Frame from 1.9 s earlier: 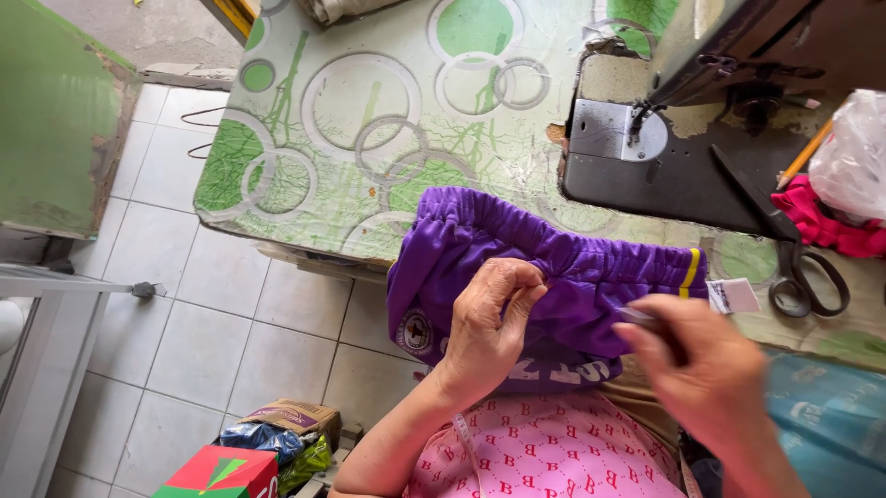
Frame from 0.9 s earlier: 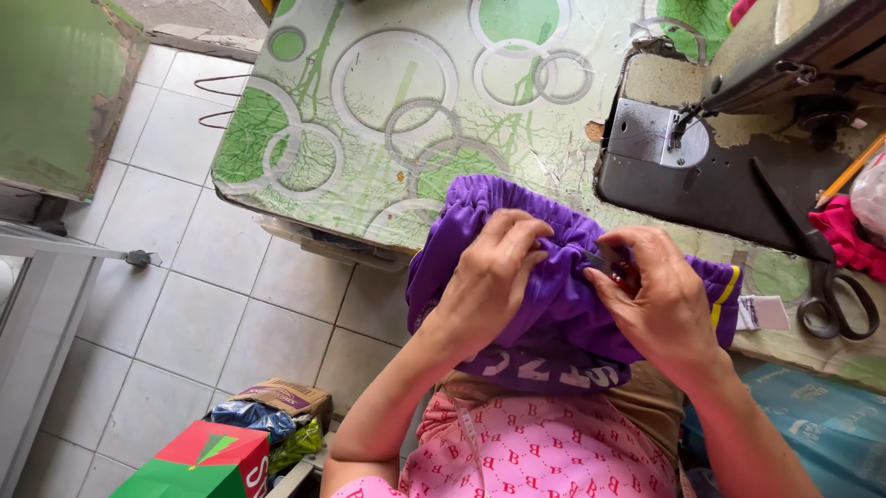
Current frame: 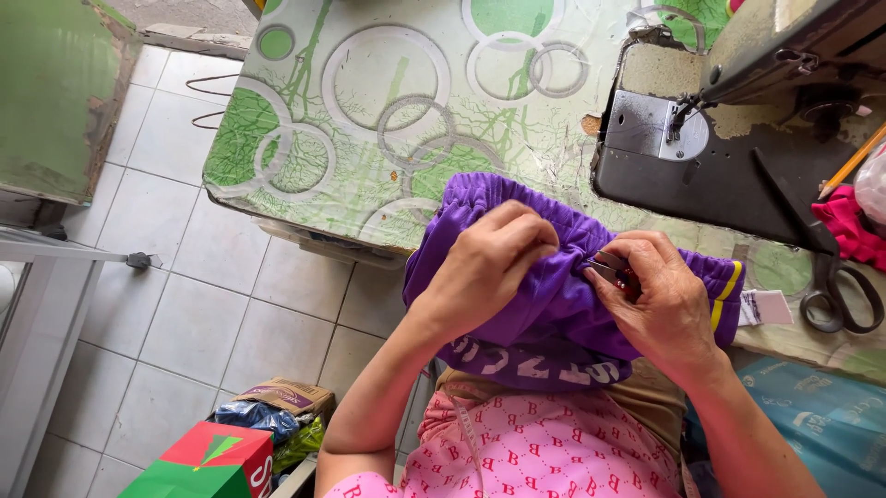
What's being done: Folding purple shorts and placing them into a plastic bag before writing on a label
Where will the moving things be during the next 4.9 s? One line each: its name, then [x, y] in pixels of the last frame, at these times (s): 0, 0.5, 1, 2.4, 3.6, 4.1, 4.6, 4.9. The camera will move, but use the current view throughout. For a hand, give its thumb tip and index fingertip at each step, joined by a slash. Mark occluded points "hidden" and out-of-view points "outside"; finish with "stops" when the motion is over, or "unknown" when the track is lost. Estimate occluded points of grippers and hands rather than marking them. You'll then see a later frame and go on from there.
purple shorts with yellow stripes: [554, 297] [560, 297] [562, 297] [558, 309] [566, 310] [561, 319] [560, 312] [564, 296]
red-handled thread snips: [616, 277] [622, 279] [622, 280] [621, 283] [624, 290] [593, 298] [587, 272] [601, 264]
left hand: [554, 249]/[553, 249] [544, 226]/[552, 230] [562, 236]/[565, 236] [560, 249]/[542, 246] [534, 256]/[530, 259] [547, 277]/[548, 291] [549, 293]/[551, 302] [548, 306]/[547, 310]
right hand: [592, 267]/[603, 255] [596, 269]/[608, 256] [597, 270]/[607, 257] [595, 278]/[607, 264] [604, 283]/[609, 267] [575, 299]/[582, 283] [577, 278]/[589, 278] [568, 266]/[578, 248]

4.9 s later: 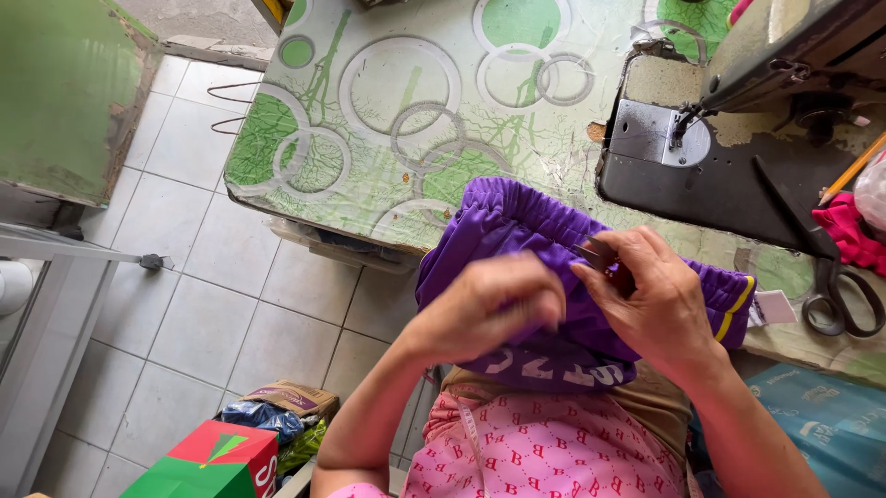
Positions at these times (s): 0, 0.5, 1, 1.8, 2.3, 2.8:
purple shorts with yellow stripes: [570, 293] [558, 290] [556, 285] [550, 286] [556, 289] [577, 280]
left hand: [555, 300]/[554, 304] [552, 232]/[550, 229] [509, 291]/[503, 297] [490, 205]/[494, 212] [530, 226]/[530, 219] [532, 276]/[529, 265]
right hand: [574, 265]/[584, 247] [568, 262]/[574, 246] [572, 261]/[576, 246] [572, 260]/[575, 242] [570, 261]/[573, 244] [634, 241]/[644, 205]

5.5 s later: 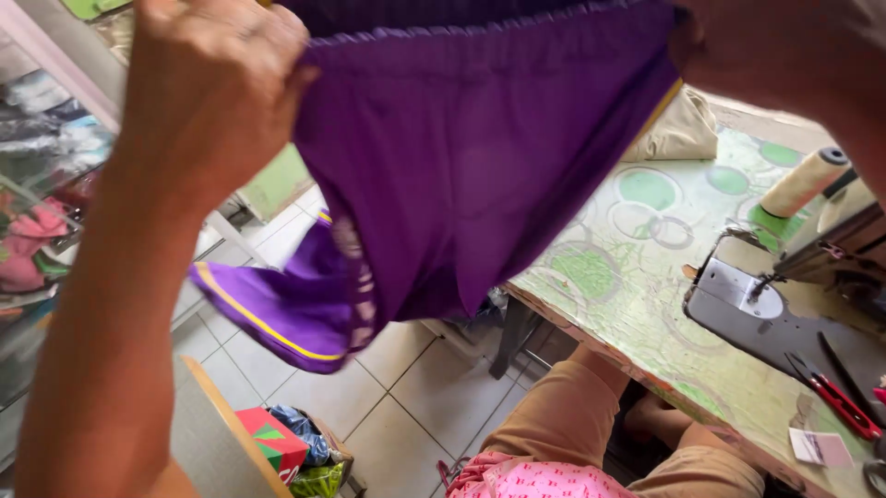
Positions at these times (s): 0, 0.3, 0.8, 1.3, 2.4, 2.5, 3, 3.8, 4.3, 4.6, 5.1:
purple shorts with yellow stripes: [450, 166] [481, 216] [535, 274] [567, 291] [604, 304] [607, 305] [602, 302] [597, 291] stops
left hand: [300, 72]/[282, 56] [352, 182]/[331, 189] [389, 195]/[364, 181] [464, 230]/[441, 216] [555, 213]/[546, 204] [556, 210]/[547, 200] [601, 247]/[603, 233] [687, 284]/[684, 284] [695, 303]/[702, 293] [704, 293]/[699, 290] [706, 329]/[714, 280]
right hand: [692, 37]/[686, 44] [685, 107]/[678, 88] [718, 195]/[728, 179] [699, 275]/[704, 266] [715, 295]/[718, 296] [714, 298]/[719, 296] [705, 303]/[705, 287] [710, 315]/[706, 288] [711, 316]/[709, 288] [711, 316]/[710, 287] [715, 317]/[723, 300]

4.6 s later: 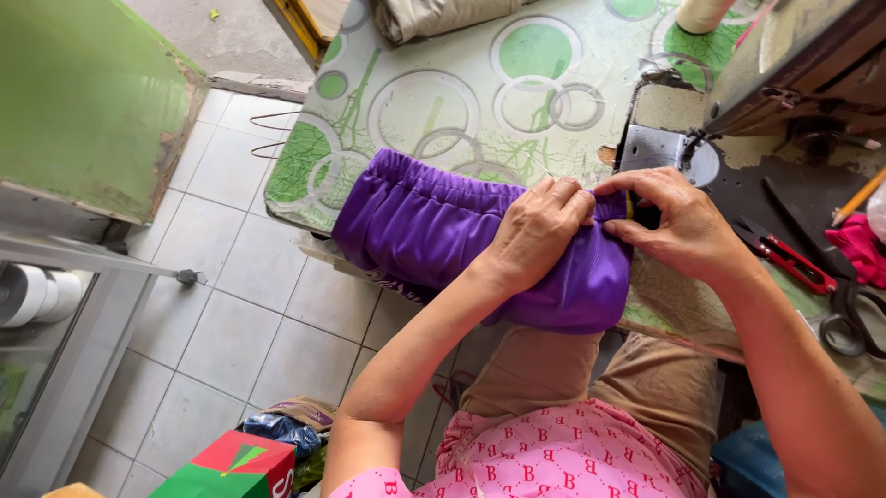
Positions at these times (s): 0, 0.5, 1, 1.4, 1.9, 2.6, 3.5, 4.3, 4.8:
purple shorts with yellow stripes: [478, 238] [471, 245] [438, 313] [273, 495] outside [252, 410] [277, 348] [313, 350] [484, 252]
left hand: [590, 211]/[584, 209] [594, 269]/[593, 200] [527, 319]/[477, 237] [240, 445]/[222, 424] unknown
right hand: [606, 229]/[598, 194] [610, 230]/[613, 210] [473, 261]/[486, 242] [310, 433]/[224, 361] [307, 446]/[278, 405] [353, 203]/[363, 191] [406, 183]/[430, 146] [502, 232]/[501, 214] [592, 184]/[602, 170]

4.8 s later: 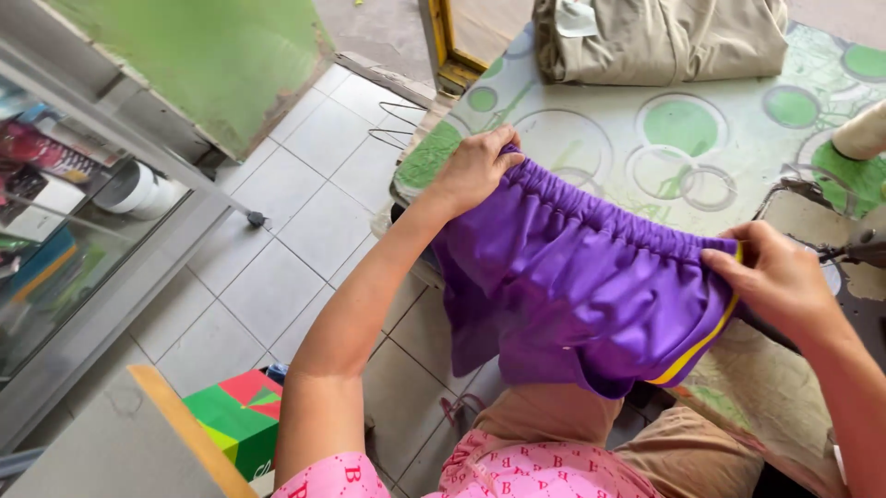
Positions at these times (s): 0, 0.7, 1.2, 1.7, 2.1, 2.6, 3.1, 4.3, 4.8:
purple shorts with yellow stripes: [581, 284] [579, 264] [582, 267] [582, 261] [598, 264] [593, 256] [596, 275] [595, 271] [569, 283]
left hand: [523, 160]/[512, 153] [542, 184]/[549, 174] [566, 203]/[563, 203] [503, 173]/[498, 163] [590, 201]/[592, 217] [444, 125]/[447, 131] [520, 198]/[526, 174] [495, 190]/[499, 193] [441, 224]/[435, 199]
right hand: [708, 256]/[720, 246] [635, 286]/[634, 231] [641, 286]/[635, 235] [657, 270]/[657, 244] [664, 269]/[668, 254] [668, 266]/[673, 255] [681, 280]/[699, 236] [692, 269]/[687, 291] [668, 286]/[681, 262]

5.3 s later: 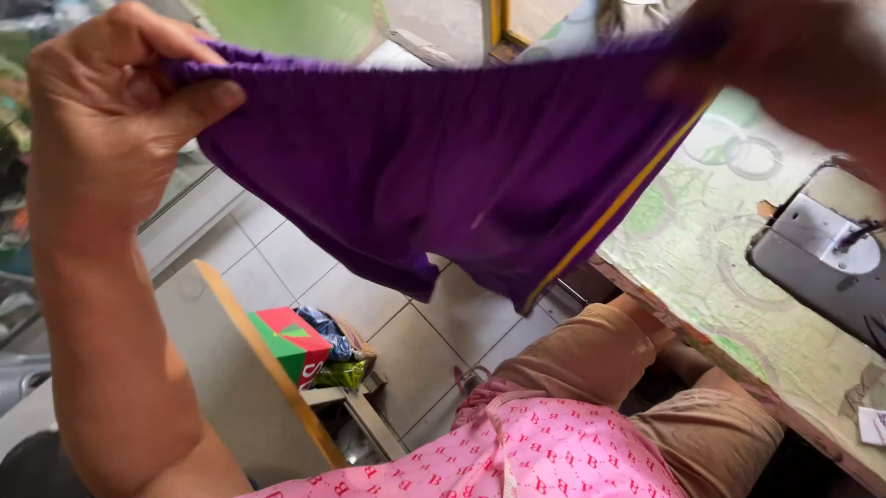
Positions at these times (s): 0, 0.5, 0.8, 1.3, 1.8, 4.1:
purple shorts with yellow stripes: [457, 159] [433, 148] [466, 183] [483, 160] [472, 234] [299, 103]
left hand: [251, 88]/[207, 66] [241, 47]/[209, 11] [297, 128]/[287, 98] [268, 68]/[279, 45] [395, 66]/[444, 25] unknown
right hand: [616, 169]/[623, 145] outside [686, 3]/outside outside [546, 101]/[511, 21] [585, 162]/[595, 134]

